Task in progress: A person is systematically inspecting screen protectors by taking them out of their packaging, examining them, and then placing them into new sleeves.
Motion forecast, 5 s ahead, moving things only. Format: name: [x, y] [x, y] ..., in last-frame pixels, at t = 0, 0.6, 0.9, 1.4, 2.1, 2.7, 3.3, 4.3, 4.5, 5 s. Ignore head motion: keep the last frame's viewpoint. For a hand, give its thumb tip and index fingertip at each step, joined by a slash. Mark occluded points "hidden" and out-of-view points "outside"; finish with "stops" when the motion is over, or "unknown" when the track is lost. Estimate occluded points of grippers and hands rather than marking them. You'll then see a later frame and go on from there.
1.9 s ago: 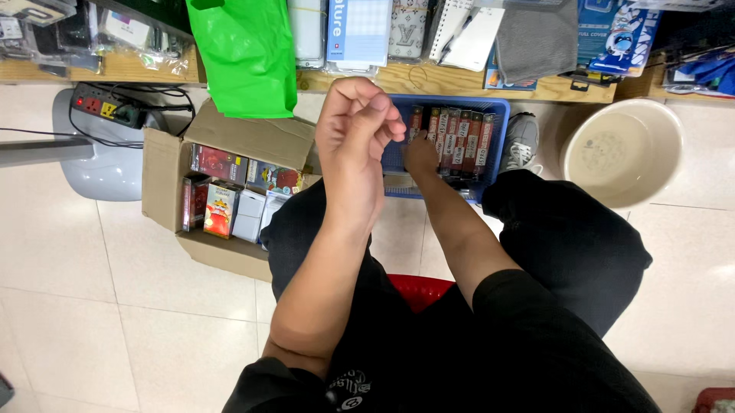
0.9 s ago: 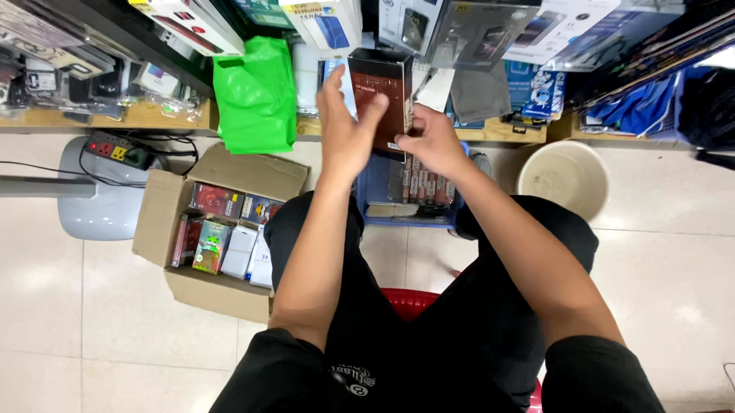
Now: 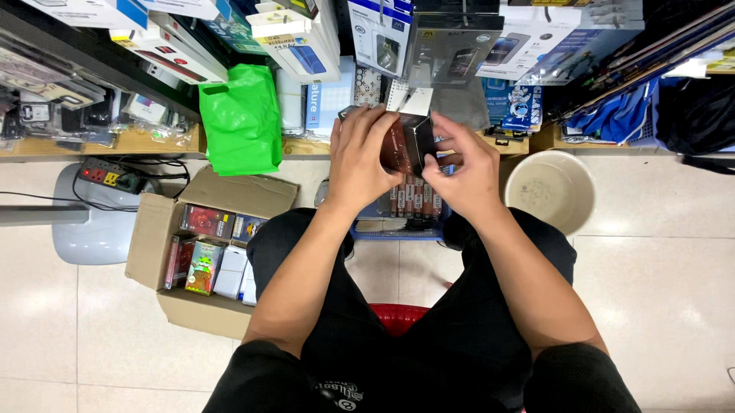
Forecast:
red and black screen protector box: [396, 140] [394, 140] [407, 147] [417, 151] [397, 136] [380, 121] [359, 117] [356, 123] [295, 94] [363, 117]
stack of white sleeves: hidden hidden [425, 152] [426, 146] [400, 134] [395, 141] hidden [431, 137] [435, 116] [516, 101]
left hand: [398, 173]/[399, 112] [391, 166]/[396, 110] [405, 172]/[402, 108] [421, 189]/[421, 134] [402, 169]/[388, 101] [397, 136]/[375, 117] [376, 140]/[418, 86] [376, 127]/[436, 103] [297, 104]/[373, 77] [381, 162]/[334, 96]
right hand: [430, 156]/[435, 112] [439, 156]/[436, 108] [461, 143]/[454, 94] [455, 156]/[432, 141] [413, 165]/[424, 162] [412, 159]/[412, 147] [417, 134]/[415, 121] [417, 145]/[409, 110] [448, 133]/[447, 101] [524, 94]/[521, 71]

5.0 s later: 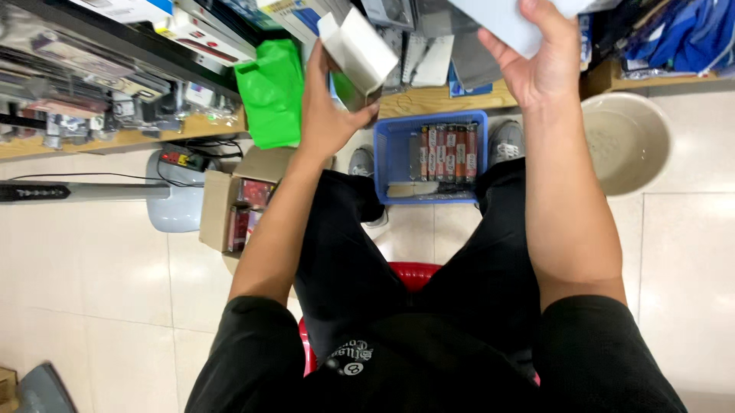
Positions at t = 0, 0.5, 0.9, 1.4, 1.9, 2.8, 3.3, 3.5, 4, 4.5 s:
red and black screen protector box: [356, 63] [398, 94] [364, 91] [398, 140] [405, 152] hidden hidden hidden hidden hidden
stack of white sleeves: [517, 21] [530, 16] [475, 38] [479, 37] [457, 33] [422, 104] [382, 72] [372, 74] [370, 81] [394, 92]
white sleeve with handwritten label: hidden hidden hidden hidden hidden hidden [426, 60] [428, 57] [424, 68] [439, 74]
left hand: [381, 109]/[325, 44] [392, 86]/[401, 80] [337, 76]/[386, 57] [394, 146]/[392, 142] [392, 147]/[389, 139] [408, 132]/[447, 114] [379, 96]/[377, 74] [372, 93]/[374, 71] [384, 88]/[384, 73] [393, 94]/[393, 83]
right hand: [520, 9]/outside outside [496, 30]/[510, 10] [496, 26]/[509, 1] [470, 28]/[482, 10] [427, 106]/[432, 59] [421, 67]/[429, 58] [424, 65]/[429, 57] [421, 70]/[437, 61] [444, 50]/[445, 47]

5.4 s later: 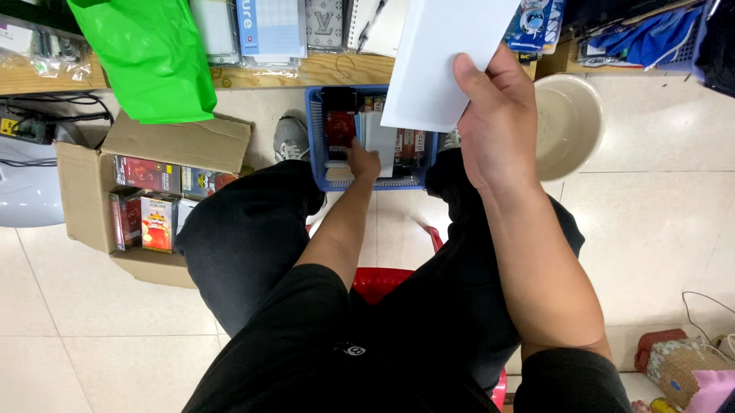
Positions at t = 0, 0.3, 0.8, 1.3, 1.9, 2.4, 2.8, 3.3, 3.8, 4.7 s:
stack of white sleeves: [378, 143] [383, 142] [380, 206] stops
white sleeve with handwritten label: [442, 55] [439, 51] [438, 59] [405, 82] [427, 96] [349, 118] [354, 102] [421, 168] [440, 180] [354, 114]
black screen protector with winged logo: hidden hidden hidden hidden hidden hidden hidden [464, 89] [505, 119] hidden
left hand: [375, 149]/[360, 138] [378, 140]/[348, 122] [410, 132]/[413, 99] [386, 131]/[389, 130] [403, 147]/[392, 111] [294, 89]/[377, 60] [296, 91]/[373, 58] [381, 157]/[451, 153] [405, 170]/[469, 175] [299, 95]/[387, 68]
right hand: [462, 60]/[457, 31] [453, 56]/[446, 35] [443, 86]/[442, 70] [401, 116]/[403, 99] [448, 78]/[453, 80] [360, 205]/[382, 145] [369, 159]/[381, 121] [534, 79]/[483, 51] [556, 88]/[516, 59] [359, 192]/[381, 127]

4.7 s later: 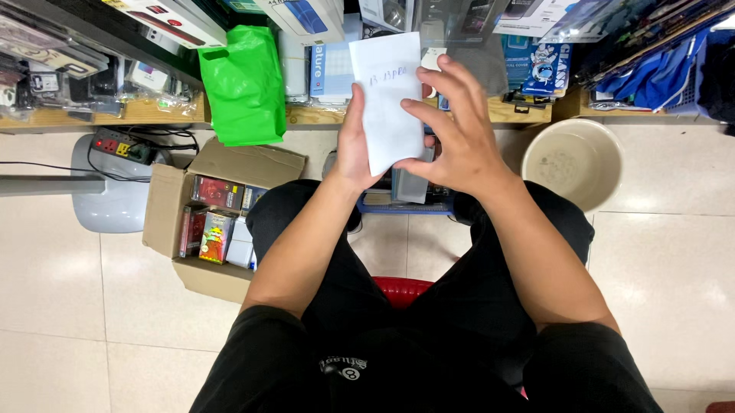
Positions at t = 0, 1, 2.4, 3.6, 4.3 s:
white sleeve with handwritten label: [389, 103] [461, 156] [414, 186] [384, 182] [386, 183]
black screen protector with winged logo: hidden [500, 91] [440, 126] [401, 109] [407, 113]
left hand: [353, 84]/[413, 74] [440, 200]/[469, 149] [405, 115]/[460, 136] [367, 102]/[428, 106] [368, 109]/[430, 107]
right hand: [390, 167]/[407, 101] [523, 64]/[524, 67] [471, 70]/[462, 72] [407, 181]/[386, 112] [438, 136]/[447, 64]

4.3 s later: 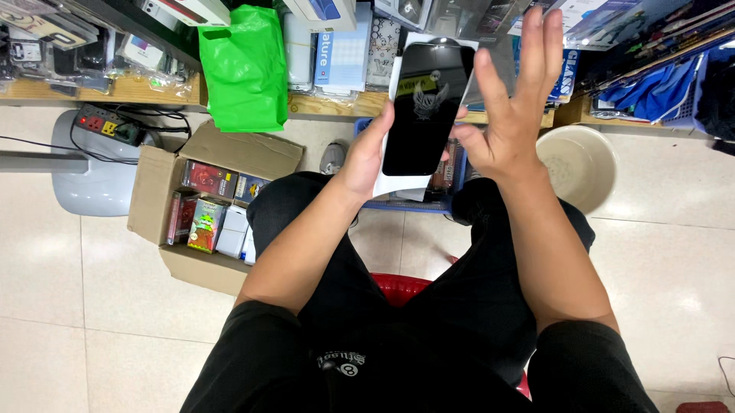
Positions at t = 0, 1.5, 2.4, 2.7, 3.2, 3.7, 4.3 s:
white sleeve with handwritten label: [399, 180] [409, 175] [362, 159] [359, 165] [372, 169] [366, 181] [375, 187]
black screen protector with winged logo: [425, 109] [445, 129] [380, 93] [375, 95] [369, 93] [394, 107] [404, 110]
left hand: [386, 103]/[448, 104] [423, 128]/[445, 92] [340, 74]/[411, 72] [333, 76]/[405, 73] [326, 72]/[401, 66] [356, 83]/[426, 91] [364, 89]/[441, 100]
right hand: [459, 136]/[477, 61] [441, 168]/[442, 89] [384, 229]/[357, 175] [396, 224]/[367, 170] [433, 216]/[405, 156] [451, 210]/[421, 146] [465, 193]/[433, 122]

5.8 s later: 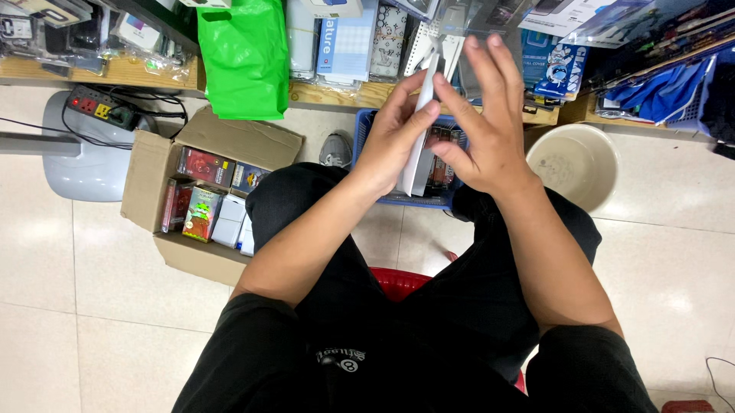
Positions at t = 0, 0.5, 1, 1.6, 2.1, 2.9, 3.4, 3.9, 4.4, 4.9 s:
white sleeve with handwritten label: [419, 126] [391, 111] [367, 95] [434, 115] [407, 95] [363, 111] [356, 158] [374, 166] [379, 124] [368, 138]
black screen protector with winged logo: hidden [411, 82] [382, 75] [462, 117] [517, 88] [488, 104] [467, 119] [468, 116] [492, 117] [489, 111]
left hand: [438, 107]/[437, 74] [405, 84]/[412, 66] [361, 60]/[383, 51] [452, 131]/[439, 86] [404, 124]/[410, 77] [414, 149]/[343, 60] [412, 179]/[343, 98] [418, 176]/[375, 121] [417, 141]/[365, 63] [411, 151]/[353, 77]
right hand: [439, 150]/[439, 75] [407, 182]/[390, 122] [418, 182]/[410, 127] [472, 116]/[494, 32] [589, 97]/[584, 1] [540, 154]/[581, 62] [497, 155]/[556, 45] [490, 145]/[529, 58] [517, 157]/[582, 77] [516, 148]/[579, 62]

